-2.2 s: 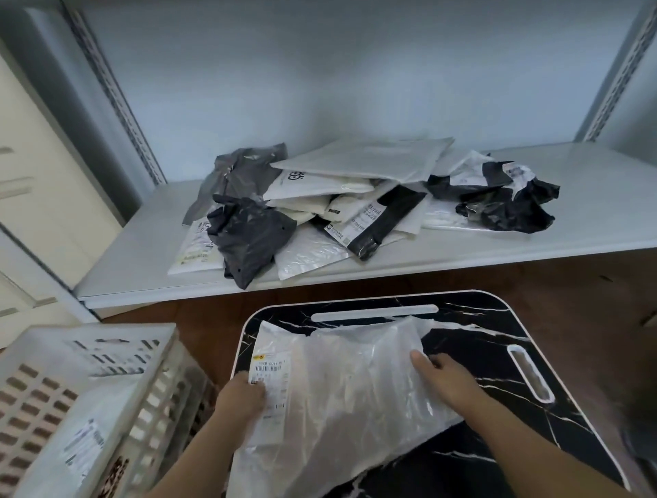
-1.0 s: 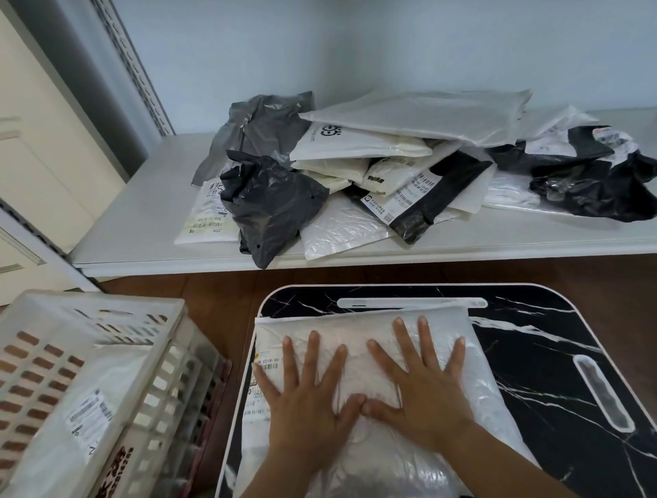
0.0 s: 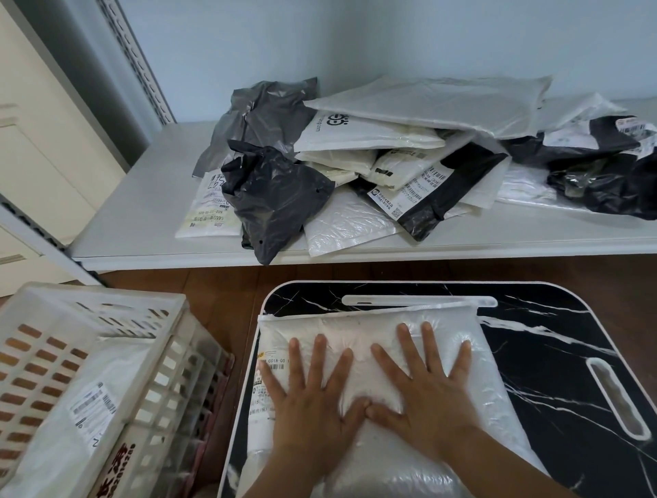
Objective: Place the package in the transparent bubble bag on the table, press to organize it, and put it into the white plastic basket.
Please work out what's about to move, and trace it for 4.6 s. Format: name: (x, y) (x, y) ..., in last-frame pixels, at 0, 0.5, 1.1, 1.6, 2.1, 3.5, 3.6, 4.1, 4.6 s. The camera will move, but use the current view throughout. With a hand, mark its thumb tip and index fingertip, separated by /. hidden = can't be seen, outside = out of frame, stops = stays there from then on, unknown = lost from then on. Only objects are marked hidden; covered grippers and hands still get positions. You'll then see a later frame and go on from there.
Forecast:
transparent bubble bag package: (380, 406) (379, 400) (379, 401) (378, 406) (373, 414) (381, 411) (384, 400) (388, 388) (396, 405)
left hand: (363, 395)/(344, 357) (364, 394)/(344, 359) (364, 396)/(344, 363) (366, 395)/(349, 359) (343, 361)/(338, 325) (324, 415)/(326, 370) (335, 407)/(333, 380) (345, 410)/(339, 366) (350, 414)/(324, 364)
right hand: (368, 400)/(383, 352) (367, 401)/(384, 354) (369, 403)/(386, 360) (367, 403)/(380, 358) (347, 362)/(353, 325) (328, 447)/(338, 374) (325, 450)/(332, 378) (349, 454)/(359, 398) (461, 402)/(490, 384)

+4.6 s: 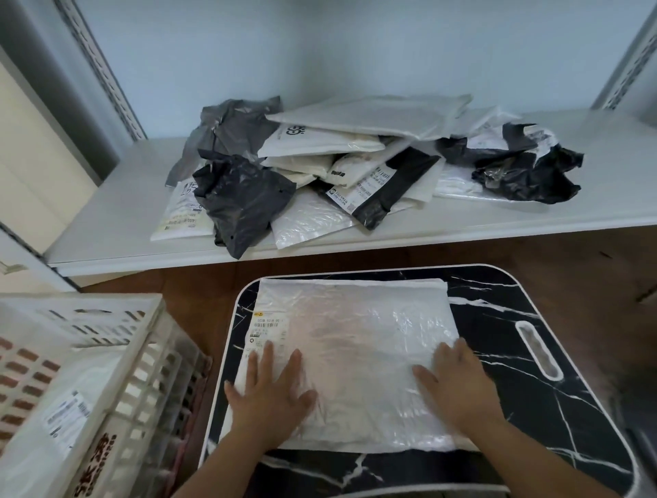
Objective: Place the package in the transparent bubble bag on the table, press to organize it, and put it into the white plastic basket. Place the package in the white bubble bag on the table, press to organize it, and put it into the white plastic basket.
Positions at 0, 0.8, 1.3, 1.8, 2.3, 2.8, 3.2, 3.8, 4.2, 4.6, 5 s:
transparent bubble bag package: (352, 361) (318, 399) outside outside outside outside (55, 422) stops
white bubble bag package: (378, 115) (378, 115) (378, 115) (378, 115) (378, 115) (378, 115) (378, 115) (378, 115) (378, 115) (377, 119) (319, 197)
left hand: (317, 381)/(294, 344) (212, 350)/(236, 321) outside outside outside outside (72, 352)/(31, 338) (251, 222)/(221, 230) (253, 168)/(209, 156) (297, 122)/(256, 131) (277, 203)/(281, 164)
right hand: (411, 362)/(437, 348) (341, 345)/(381, 251) (93, 198)/(94, 189) outside (58, 424)/(83, 404) (55, 424)/(77, 398) (103, 346)/(116, 317) (310, 248)/(324, 234) (367, 206)/(362, 198) (424, 140)/(434, 115) (342, 252)/(346, 228)

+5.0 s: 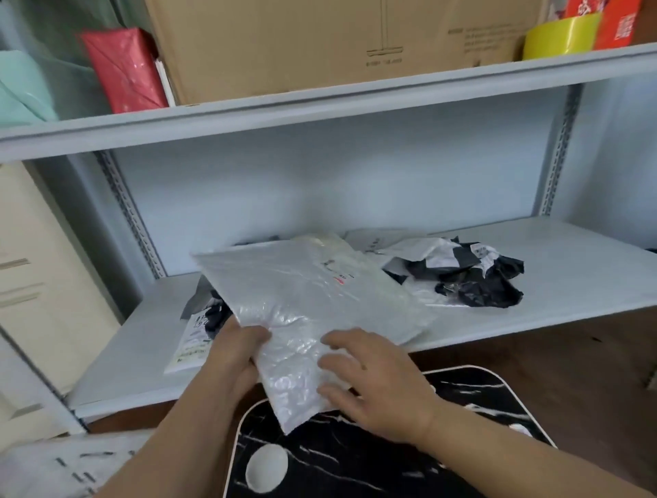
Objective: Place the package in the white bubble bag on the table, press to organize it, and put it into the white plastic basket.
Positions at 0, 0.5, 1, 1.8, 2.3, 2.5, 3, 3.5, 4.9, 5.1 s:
white bubble bag package: (313, 313) (319, 421) outside outside outside outside outside outside outside outside
left hand: (271, 342)/(274, 309) (200, 490)/(203, 470) outside outside/(311, 471) (336, 497)/(320, 460) (337, 494)/(321, 454) (304, 463)/(273, 443) (328, 491)/(313, 442) (337, 470)/(325, 459) (327, 450)/(318, 414)
right hand: (317, 385)/(320, 363) (396, 386)/(395, 380) outside/(413, 443) outside/(349, 477) (339, 486)/(349, 430) (341, 485)/(351, 431) outside/(348, 428) outside/(370, 438) (348, 483)/(363, 462) (337, 460)/(341, 411)

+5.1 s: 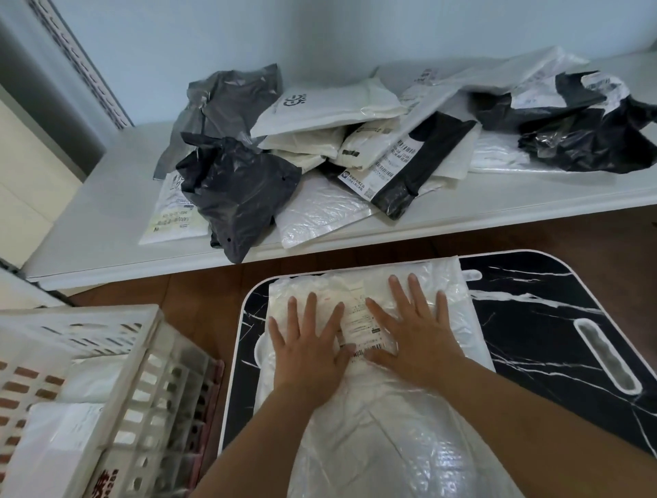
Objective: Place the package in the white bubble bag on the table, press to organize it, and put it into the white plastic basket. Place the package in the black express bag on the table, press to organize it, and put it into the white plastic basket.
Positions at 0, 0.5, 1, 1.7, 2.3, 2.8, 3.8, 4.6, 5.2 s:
white bubble bag package: (378, 388) (376, 369) (388, 386) (283, 456) outside (45, 481) (51, 486) (61, 419) (61, 419)
left hand: (352, 340)/(339, 298) (360, 333)/(343, 291) (333, 353)/(290, 307) (149, 434)/(134, 418) outside outside (142, 474)/(130, 423) (85, 311)/(81, 303) (222, 209)/(228, 227)
right hand: (362, 348)/(367, 296) (358, 344)/(362, 291) (420, 341)/(453, 295) (360, 384)/(391, 365) (27, 413)/outside (53, 424)/(20, 427) (73, 460)/(104, 421) (180, 283)/(199, 301) (242, 226)/(238, 224)

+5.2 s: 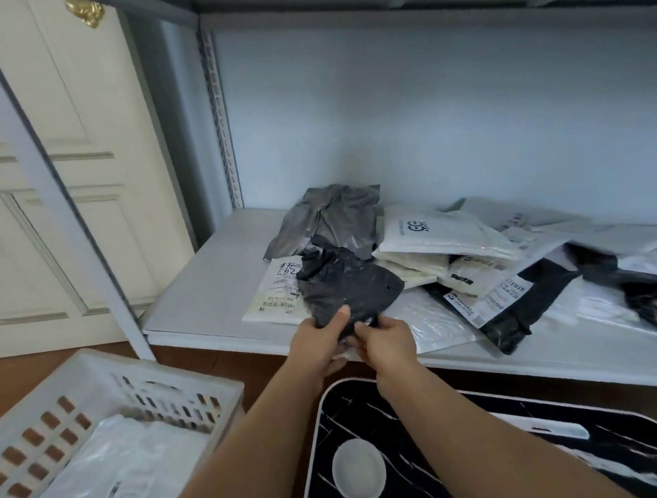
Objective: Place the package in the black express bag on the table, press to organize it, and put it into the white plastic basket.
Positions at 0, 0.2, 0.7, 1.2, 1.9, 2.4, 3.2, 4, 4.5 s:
black express bag package: (347, 287) (344, 291) (425, 389) outside outside outside outside outside outside
left hand: (346, 309)/(340, 324) (331, 323)/(335, 320) outside/(435, 453) outside outside outside/(419, 476) outside/(425, 485) outside/(416, 459) outside
right hand: (356, 327)/(352, 324) (359, 322)/(367, 322) (486, 403)/(478, 397) outside outside outside/(451, 483) outside/(447, 490) outside/(461, 473) outside/(439, 495)

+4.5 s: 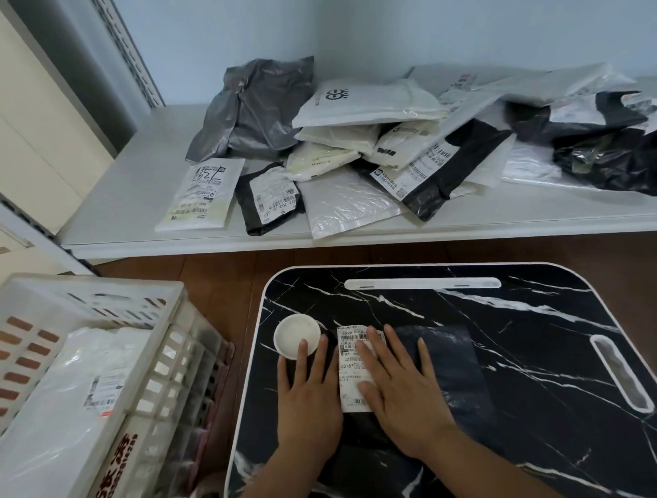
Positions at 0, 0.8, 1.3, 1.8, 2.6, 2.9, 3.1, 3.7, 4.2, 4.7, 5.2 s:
black express bag package: (406, 395) (421, 389) (419, 389) (411, 390) (414, 388) (412, 389) (411, 402) (205, 342) outside outside outside
left hand: (341, 401)/(332, 369) (358, 380)/(355, 333) (353, 384)/(355, 336) (325, 363)/(325, 325) (389, 383)/(364, 331) (368, 368)/(327, 353) (396, 391)/(381, 381) (67, 304)/(93, 346) outside outside outside
right hand: (363, 377)/(364, 345) (366, 391)/(360, 350) (364, 396)/(355, 353) (420, 390)/(420, 335) (410, 408)/(438, 369) (451, 354)/(492, 354) (420, 378)/(438, 381) (275, 279)/(286, 296) (45, 308)/(61, 324) outside/(66, 480) (48, 494)/(67, 456)

